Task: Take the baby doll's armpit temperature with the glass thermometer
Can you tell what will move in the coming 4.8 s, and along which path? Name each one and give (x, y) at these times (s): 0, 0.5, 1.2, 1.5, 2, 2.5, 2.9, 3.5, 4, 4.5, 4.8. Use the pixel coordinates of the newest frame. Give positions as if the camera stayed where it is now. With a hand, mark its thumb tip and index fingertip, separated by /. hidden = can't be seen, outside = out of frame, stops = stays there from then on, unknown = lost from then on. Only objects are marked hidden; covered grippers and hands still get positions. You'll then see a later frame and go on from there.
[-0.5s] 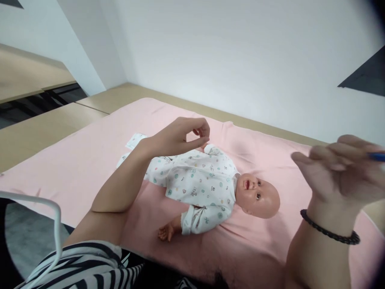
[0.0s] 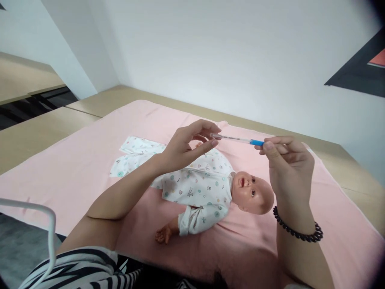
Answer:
glass thermometer with blue end: (238, 140) (239, 139) (237, 145) (239, 144) (240, 158) stops
white patterned baby shirt: (200, 185) (200, 185) (200, 185) (200, 185) (200, 185) (206, 192) (206, 191) (207, 189) (205, 190) stops
left hand: (218, 144)/(220, 134) (216, 141)/(215, 135) (214, 143)/(211, 147) (213, 144)/(216, 141) (224, 178)/(225, 172) (223, 177)/(223, 180) (215, 174)/(219, 179) (224, 171)/(220, 178) (223, 173)/(218, 178) (207, 172)/(206, 173) (204, 167)/(202, 174)
right hand: (265, 144)/(267, 142) (264, 148)/(264, 142) (266, 152)/(264, 148) (268, 153)/(267, 146) (250, 160)/(252, 159) (240, 172)/(235, 171) (227, 176)/(234, 184) (228, 175)/(237, 181) (228, 170)/(231, 177) (231, 165)/(228, 169) (221, 172)/(212, 172)

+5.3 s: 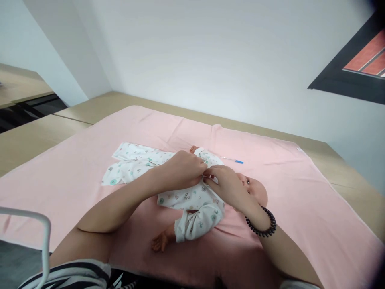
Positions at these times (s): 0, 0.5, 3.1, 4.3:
white patterned baby shirt: (196, 192) (195, 193) (195, 191) (192, 210)
left hand: (197, 172)/(193, 176) (195, 175)/(192, 182) (186, 201)/(187, 211) (177, 159)/(180, 149)
right hand: (206, 178)/(203, 183) (208, 181)/(210, 186) (200, 169)/(200, 175) (229, 169)/(231, 146)

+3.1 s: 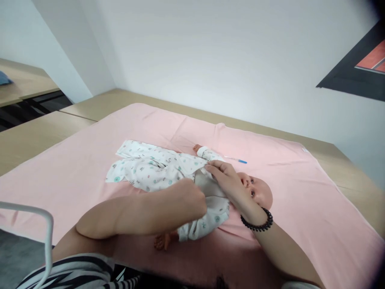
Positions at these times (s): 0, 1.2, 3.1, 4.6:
glass thermometer with blue end: (236, 159) (236, 159) (236, 159) (219, 164)
white patterned baby shirt: (199, 190) (195, 209) stops
left hand: (189, 200)/(190, 210) (181, 157)/(184, 147) (182, 204)/(184, 191) (212, 181)/(212, 168)
right hand: (204, 168)/(204, 175) (233, 169)/(236, 146) (272, 214)/(244, 193) (237, 171)/(228, 162)

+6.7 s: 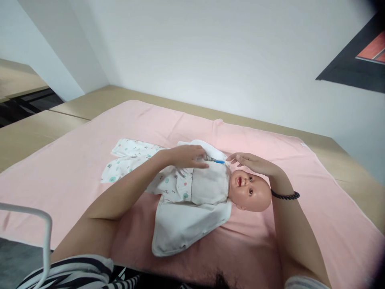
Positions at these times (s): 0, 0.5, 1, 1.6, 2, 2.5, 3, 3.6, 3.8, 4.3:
white patterned baby shirt: (193, 207) (193, 206) (194, 201) (193, 202) (194, 196) (194, 191) (195, 189) (196, 185) stops
left hand: (208, 165)/(202, 161) (191, 143)/(188, 140) (190, 139)/(192, 132) (172, 196)/(175, 190) unknown
right hand: (236, 157)/(228, 161) (234, 156)/(222, 154) (249, 157)/(238, 154) (240, 194)/(234, 199) unknown

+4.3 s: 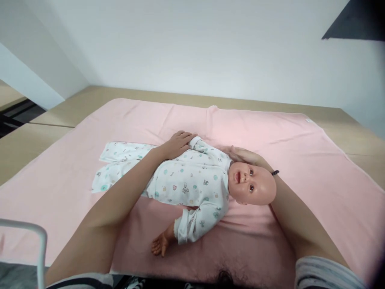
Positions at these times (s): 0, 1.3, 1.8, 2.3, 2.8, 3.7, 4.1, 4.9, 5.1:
left hand: (190, 145)/(197, 138) (188, 140)/(183, 149) stops
right hand: (238, 153)/(220, 165) (213, 160)/(203, 152) (217, 149)/(205, 148) (216, 150)/(205, 146) (211, 163)/(214, 166) (205, 158)/(202, 157) (208, 163)/(204, 164) (221, 194)/(224, 194) (215, 191)/(219, 191)

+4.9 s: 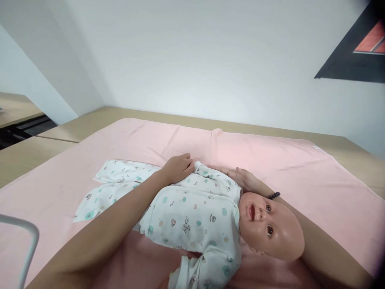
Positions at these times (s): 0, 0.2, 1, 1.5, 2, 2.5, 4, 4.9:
right hand: (230, 231)/(233, 231) (222, 227)/(227, 227) unknown

